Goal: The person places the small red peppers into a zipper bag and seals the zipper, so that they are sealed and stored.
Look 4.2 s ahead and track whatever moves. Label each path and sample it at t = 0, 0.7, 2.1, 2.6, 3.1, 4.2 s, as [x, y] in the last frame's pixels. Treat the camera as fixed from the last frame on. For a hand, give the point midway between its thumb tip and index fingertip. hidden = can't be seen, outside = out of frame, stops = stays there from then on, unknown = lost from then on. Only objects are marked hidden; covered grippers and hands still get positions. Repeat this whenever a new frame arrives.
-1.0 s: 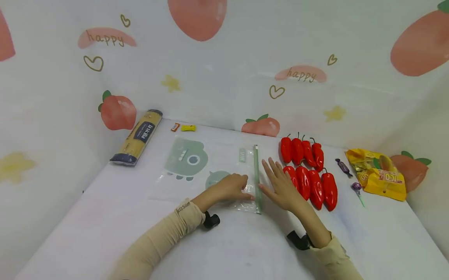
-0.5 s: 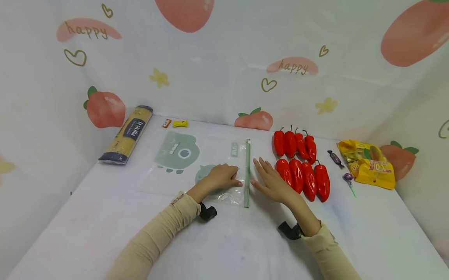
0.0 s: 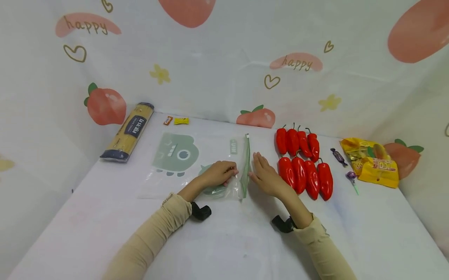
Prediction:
small red pepper: [286, 170] [286, 170] [272, 163] [247, 166] [229, 174] [230, 174]
left hand: [234, 175] [220, 172] [223, 171] [225, 168] stops
right hand: [249, 166] [243, 175] [283, 147] [258, 159] [244, 168] [292, 161]

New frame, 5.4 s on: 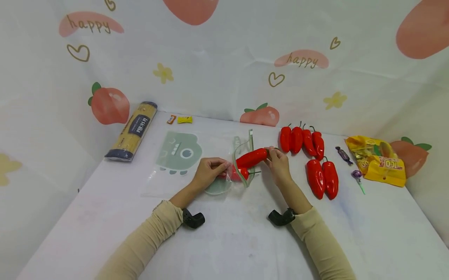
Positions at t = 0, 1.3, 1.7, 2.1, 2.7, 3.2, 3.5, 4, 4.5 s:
small red pepper: [252, 158] [231, 161] stops
small red pepper: [315, 179] [315, 179] [315, 180] [318, 179] [308, 180] [271, 149] [253, 151] [234, 151] [231, 151]
right hand: [265, 148] [303, 152] [312, 154] [319, 159] [308, 160] [287, 140] [266, 144] [253, 152] [301, 150]

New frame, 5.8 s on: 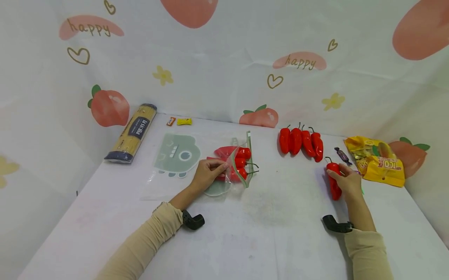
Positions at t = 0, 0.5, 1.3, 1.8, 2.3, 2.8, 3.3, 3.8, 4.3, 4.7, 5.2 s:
small red pepper: [334, 180] [307, 170] [254, 149] [232, 149] [224, 144] stops
small red pepper: [285, 141] [285, 141] [285, 141] [285, 141] [285, 141] [285, 141] [282, 140] [278, 140] [272, 144] [261, 154] [242, 160]

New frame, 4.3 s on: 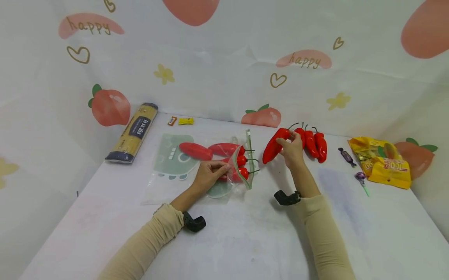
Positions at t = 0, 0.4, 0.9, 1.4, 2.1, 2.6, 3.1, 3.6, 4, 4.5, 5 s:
small red pepper: [275, 145] [264, 155] [244, 161] [235, 164] stops
small red pepper: [300, 136] [300, 136] [300, 136] [300, 136] [297, 142] [292, 139] [292, 137] [295, 138] [276, 151] [265, 160] [246, 174]
right hand: [284, 133] [275, 146] [259, 153] [251, 157] [299, 128] [299, 132] [295, 135] [298, 127] [281, 134] [275, 146] [261, 165]

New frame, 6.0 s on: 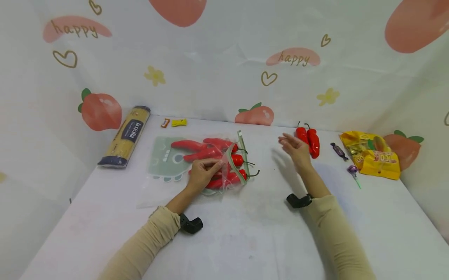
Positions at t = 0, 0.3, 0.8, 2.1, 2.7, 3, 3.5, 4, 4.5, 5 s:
small red pepper: [302, 136] [302, 136] [301, 140] [290, 137] [259, 147] [253, 153] [237, 156] [224, 157] stops
right hand: [280, 138] [303, 126] [304, 130] [294, 129] [273, 133] [269, 140] [253, 151] [244, 153] [273, 137] [320, 128]

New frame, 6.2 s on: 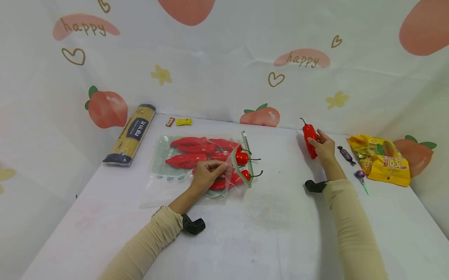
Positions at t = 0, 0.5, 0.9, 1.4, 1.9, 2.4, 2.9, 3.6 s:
small red pepper: [310, 141] [286, 141] [271, 146] [261, 160] [247, 163] [232, 167] stops
left hand: [226, 166] [226, 165] [225, 165] [225, 165] [225, 165] [226, 165] [225, 164] [236, 180]
right hand: [314, 133] [288, 129] [276, 133] [272, 147] [261, 153] [242, 161] [258, 160] [246, 164]

